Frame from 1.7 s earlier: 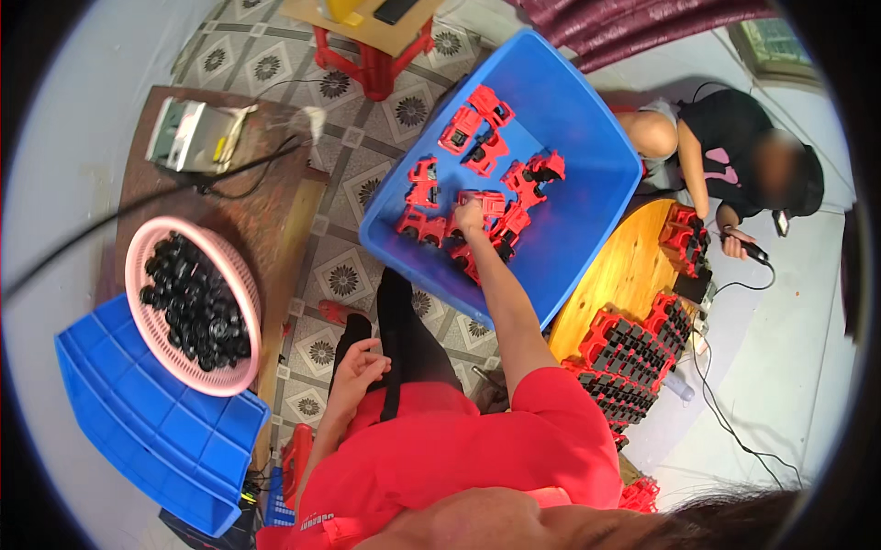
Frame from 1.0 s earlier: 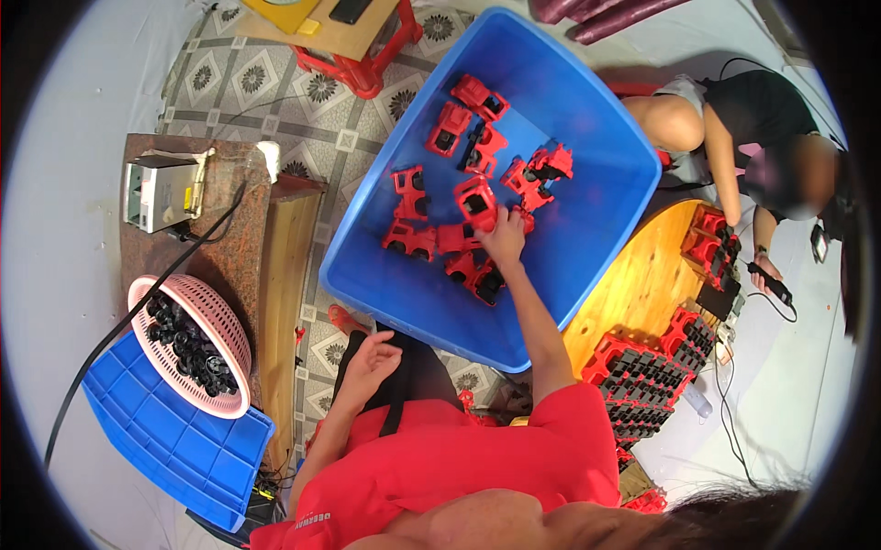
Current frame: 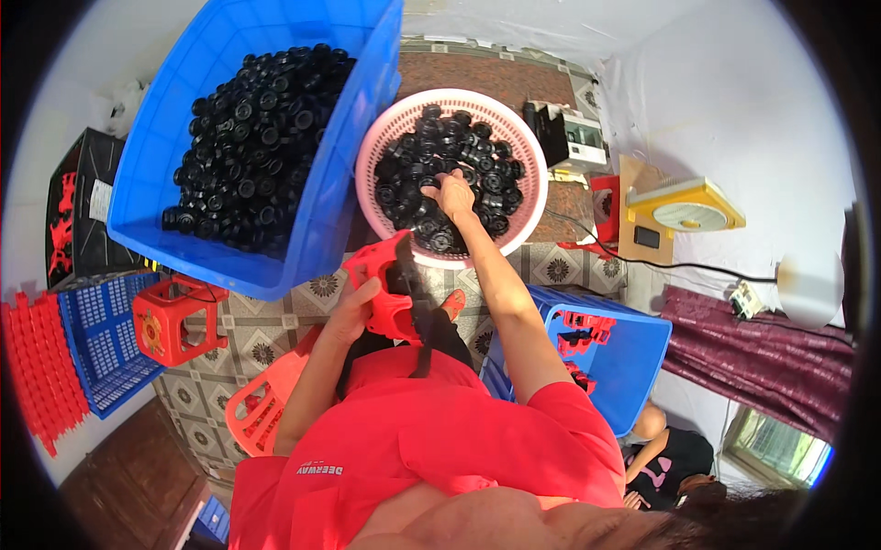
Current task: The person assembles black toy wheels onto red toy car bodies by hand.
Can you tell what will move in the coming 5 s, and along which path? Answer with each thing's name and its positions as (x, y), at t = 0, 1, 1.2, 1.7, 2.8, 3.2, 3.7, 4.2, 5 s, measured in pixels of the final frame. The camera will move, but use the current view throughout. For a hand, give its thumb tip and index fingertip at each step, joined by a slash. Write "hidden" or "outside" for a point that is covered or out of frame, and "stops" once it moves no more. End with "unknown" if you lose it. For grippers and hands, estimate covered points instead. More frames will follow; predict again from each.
red toy car body: (387, 287) (418, 249) (423, 256) (410, 261) (416, 211) (429, 201) (421, 210) (397, 273) (411, 232)
black toy wheel: hidden (440, 227) (446, 229) (417, 233) (435, 183) (446, 172) (437, 184) (434, 250) hidden
black toy wheel: hidden hidden hidden hidden (450, 226) (457, 217) (452, 229) (420, 302) hidden
left hand: (374, 279)/(380, 254) (424, 232)/(393, 209) (435, 240)/(393, 215) (409, 243)/(395, 232) (425, 191)/(398, 180) (441, 219)/(395, 184) (449, 228)/(417, 192) (373, 257)/(405, 229) (425, 218)/(392, 191)
right hand: (430, 189)/(443, 176) (444, 231)/(436, 193) (446, 238)/(432, 199) (418, 184)/(412, 167) (453, 223)/(457, 216) (459, 206)/(449, 190) (452, 225)/(441, 197) (441, 160)/(440, 149) (437, 209)/(440, 193)

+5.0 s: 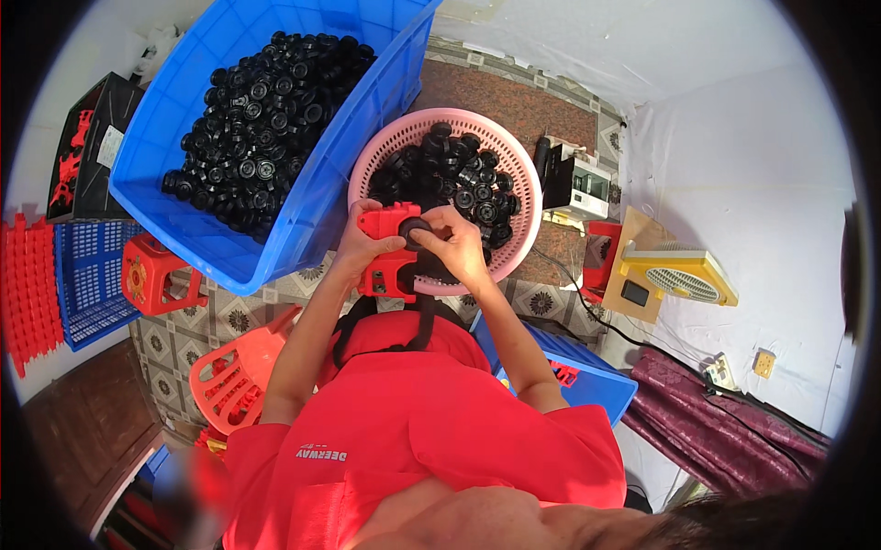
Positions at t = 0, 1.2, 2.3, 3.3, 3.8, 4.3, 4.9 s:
red toy car body: (390, 250) (400, 206) (192, 224) hidden hidden hidden hidden
red toy car body: hidden hidden hidden (518, 383) (518, 383) (518, 397) (475, 330)
black toy wheel: (414, 231) (409, 177) (191, 190) hidden hidden hidden hidden
black toy wheel: hidden (451, 206) (233, 244) hidden hidden hidden hidden
left hand: (403, 242)/(379, 206) (403, 179)/(375, 168) (212, 245)/(152, 197) (422, 393)/(437, 382) (461, 399)/(464, 388) (469, 404)/(471, 391) (472, 361)/(473, 306)
right hand: (417, 236)/(424, 220) (461, 203)/(457, 192) (259, 265)/(245, 178) (521, 375)/(522, 370) (507, 382)/(523, 398) (507, 397)/(522, 408) (449, 378)/(472, 363)

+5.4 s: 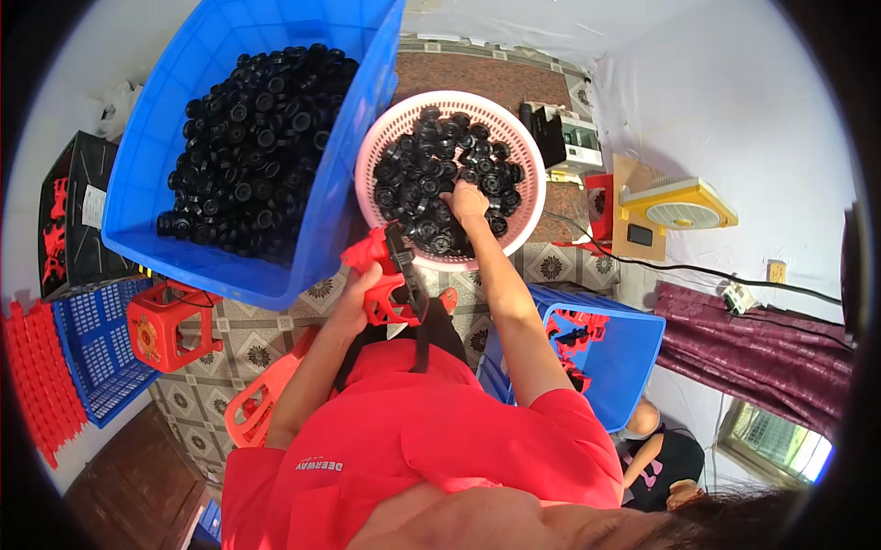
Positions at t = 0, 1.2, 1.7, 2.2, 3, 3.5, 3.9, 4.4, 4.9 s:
red toy car body: (385, 276) (415, 263) (397, 230) (418, 191) (417, 205) (412, 275) (399, 231) (418, 237) (415, 258)
black toy wheel: hidden (429, 248) (404, 198) (434, 161) (435, 180) (443, 254) hidden hidden hidden
black toy wheel: hidden hidden hidden (454, 204) (450, 226) (433, 306) hidden hidden hidden
black toy wheel: hidden hidden hidden hidden hidden hidden (465, 162) (442, 215) (433, 236)
left hand: (380, 263)/(386, 245) (428, 248)/(415, 229) (402, 203)/(399, 195) (430, 165)/(422, 154) (451, 230)/(423, 193) (386, 264)/(417, 229) (391, 213)/(377, 192) (427, 221)/(405, 190) (435, 247)/(402, 211)
right hand: (443, 196)/(458, 189) (438, 246)/(423, 211) (443, 187)/(434, 173) (451, 205)/(451, 188) (449, 213)/(440, 192) (445, 173)/(434, 158) (457, 153)/(460, 151) (448, 203)/(452, 175) (435, 228)/(424, 214)

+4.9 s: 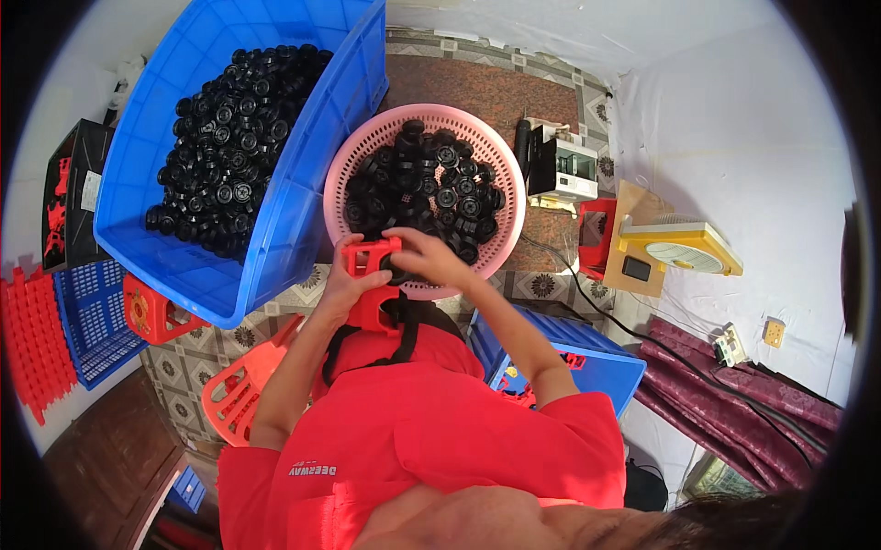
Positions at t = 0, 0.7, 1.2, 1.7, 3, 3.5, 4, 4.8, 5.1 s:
red toy car body: (373, 283) (373, 222) (390, 211) (127, 223) hidden hidden hidden hidden hidden
red toy car body: hidden hidden hidden hidden (513, 344) (527, 368) (373, 310) (358, 260) (368, 276)
black toy wheel: (394, 264) (384, 194) (409, 183) (104, 188) hidden hidden hidden hidden hidden
black toy wheel: hidden (423, 225) (429, 238) (149, 194) hidden hidden hidden hidden hidden
black toy wheel: hidden hidden hidden hidden hidden hidden hidden (377, 243) (389, 257)
left hand: (390, 278)/(364, 235) (378, 204)/(345, 183) (402, 233)/(339, 173) (125, 220)/(123, 190) (467, 377)/(467, 364) (509, 393)/(512, 344) (368, 313)/(368, 275) (368, 255)/(346, 220) (378, 264)/(353, 224)
right hand: (394, 257)/(389, 239) (429, 220)/(432, 207) (422, 233)/(427, 181) (353, 249)/(342, 193) (496, 341)/(517, 358) (507, 392)/(546, 370) (466, 236)/(468, 227) (384, 245)/(388, 230) (390, 259)/(384, 220)

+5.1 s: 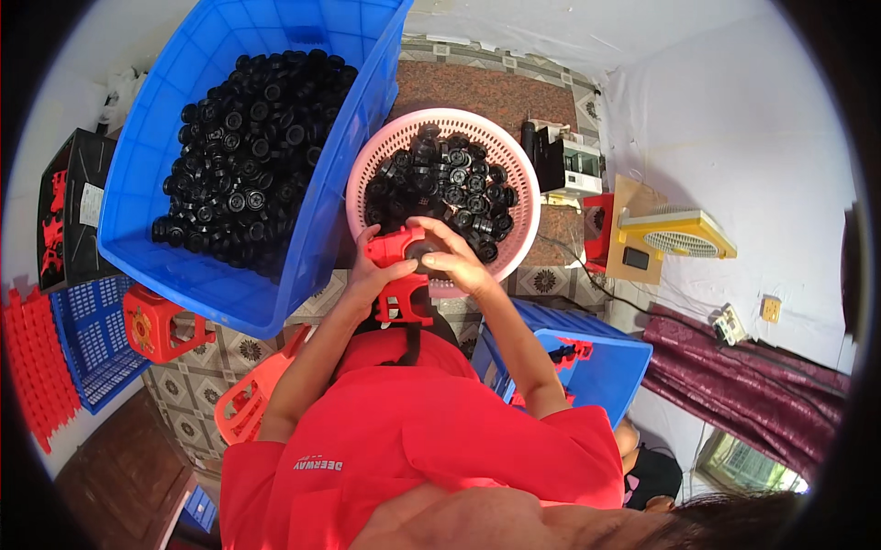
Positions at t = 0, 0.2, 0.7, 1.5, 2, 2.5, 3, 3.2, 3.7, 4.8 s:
red toy car body: (399, 276) (400, 274) (400, 252) (411, 231) (419, 239) (409, 247) (403, 273) (395, 247) (411, 260) (407, 211)
black toy wheel: (421, 256) (421, 253) (403, 225) (423, 201) (434, 213) (432, 230) (430, 248) hidden hidden hidden
black toy wheel: hidden hidden (444, 151) (446, 252) (447, 260) (441, 279) (434, 300) hidden hidden hidden
black toy wheel: hidden hidden hidden hidden hidden hidden (449, 167) (445, 173) (436, 245) (416, 183)
left hand: (411, 264)/(378, 227) (415, 261)/(382, 230) (401, 231)/(387, 219) (421, 211)/(385, 187) (438, 257)/(390, 205) (349, 227)/(378, 199) (376, 259)/(397, 227) (393, 224)/(379, 209) (425, 252)/(399, 214) (411, 191)/(373, 179)
right hand: (425, 257)/(412, 221) (425, 254)/(411, 226) (437, 158)/(446, 140) (452, 254)/(450, 236) (452, 259)/(449, 226) (447, 298)/(444, 230) (442, 174)/(445, 160) (447, 170)/(448, 162) (435, 242)/(432, 201) (462, 217)/(456, 202)

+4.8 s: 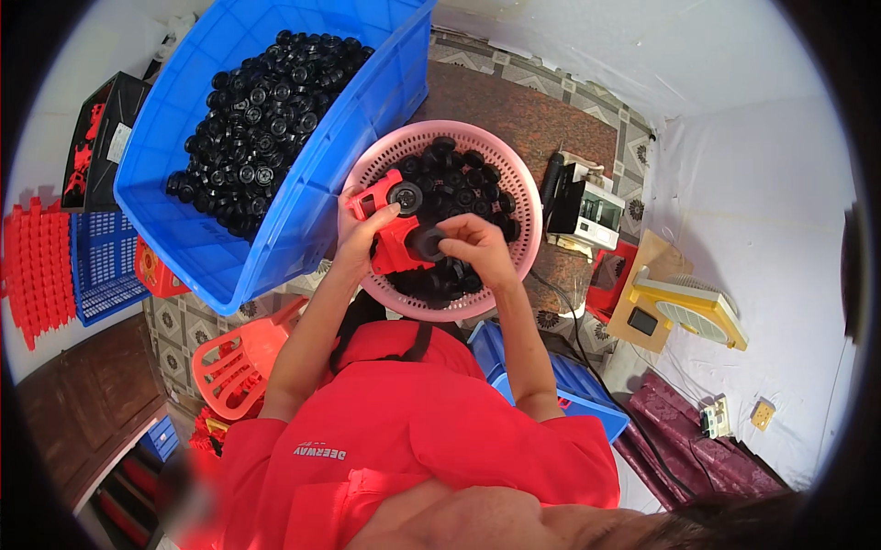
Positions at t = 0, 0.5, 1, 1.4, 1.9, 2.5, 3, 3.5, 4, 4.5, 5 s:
red toy car body: (390, 224) (378, 207) (138, 192) hidden hidden hidden hidden hidden hidden hidden hidden
red toy car body: hidden hidden hidden hidden (482, 403) (490, 396) (483, 388) (357, 287) (354, 272) (382, 285) (383, 276)
black toy wheel: (405, 198) (406, 188) (134, 155) hidden hidden hidden hidden hidden hidden hidden hidden
black toy wheel: (428, 243) (421, 248) (171, 184) hidden hidden hidden hidden hidden hidden hidden hidden
black toy wheel: hidden hidden hidden hidden hidden hidden hidden hidden (435, 223) (408, 278) (410, 258)
left hand: (394, 206)/(366, 184) (373, 207)/(328, 146) (157, 209)/(135, 170) (67, 133)/(76, 125) (404, 393)/(423, 371) (440, 414)/(450, 396) (475, 402)/(477, 356) (353, 283)/(364, 265) (357, 267)/(357, 235) (381, 287)/(379, 231) (398, 270)/(370, 236)
right hand: (443, 244)/(441, 227) (422, 243)/(428, 187) (248, 260)/(245, 196) (318, 333)/(328, 314) (490, 404)/(499, 408) (479, 402)/(493, 406) (472, 420)/(509, 418) (440, 266)/(441, 250) (436, 224)/(444, 212) (393, 278)/(411, 236) (399, 249)/(405, 225)

